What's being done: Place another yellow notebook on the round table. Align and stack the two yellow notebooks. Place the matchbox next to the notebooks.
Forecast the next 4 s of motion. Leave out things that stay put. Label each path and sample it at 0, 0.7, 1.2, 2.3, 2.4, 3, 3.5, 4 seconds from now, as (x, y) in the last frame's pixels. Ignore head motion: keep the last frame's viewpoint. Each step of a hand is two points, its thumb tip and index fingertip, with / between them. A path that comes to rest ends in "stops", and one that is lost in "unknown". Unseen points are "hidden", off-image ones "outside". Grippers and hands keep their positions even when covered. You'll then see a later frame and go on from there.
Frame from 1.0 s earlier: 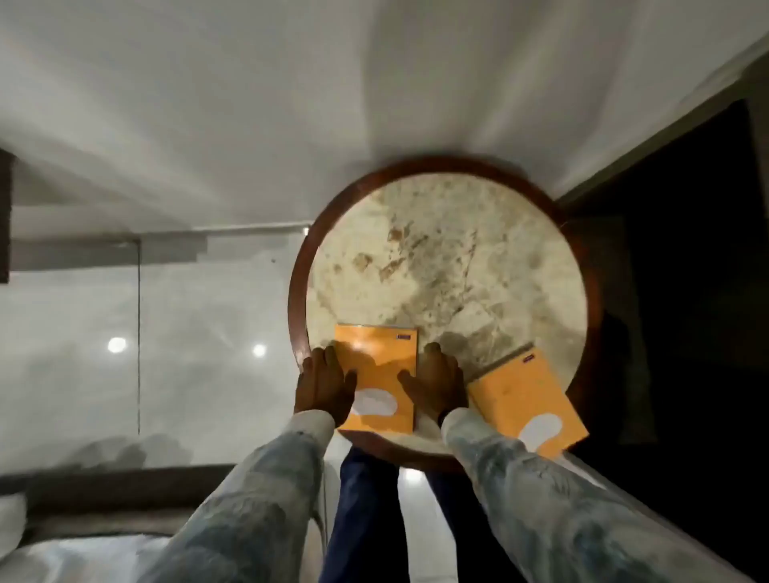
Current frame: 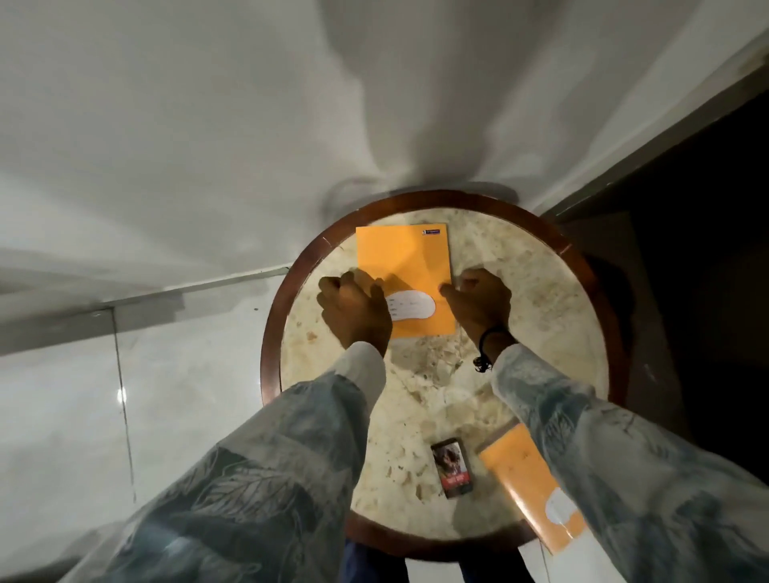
yellow notebook: (405, 280) (380, 261) (380, 261) (416, 266) (407, 264) (403, 276) stops
yellow notebook: (541, 478) (566, 482) (462, 306) (416, 270) (408, 267) (403, 273) stops
small black and red matchbox: (452, 468) (452, 468) (452, 468) (452, 468) (452, 468) (452, 468) (491, 308) (504, 274)
left hand: (375, 279)/(357, 281) (541, 482)/(508, 479) (427, 295)/(399, 288) (399, 282)/(371, 250) (395, 279)/(360, 247) (433, 299)/(398, 249) (430, 296)/(395, 245) (429, 295)/(397, 245)
right hand: (442, 290)/(453, 294) (569, 488)/(607, 461) (479, 318)/(499, 306) (440, 284)/(459, 270) (434, 276)/(450, 262) (431, 411)/(461, 380) (479, 302)/(505, 281) (503, 252)/(546, 229)

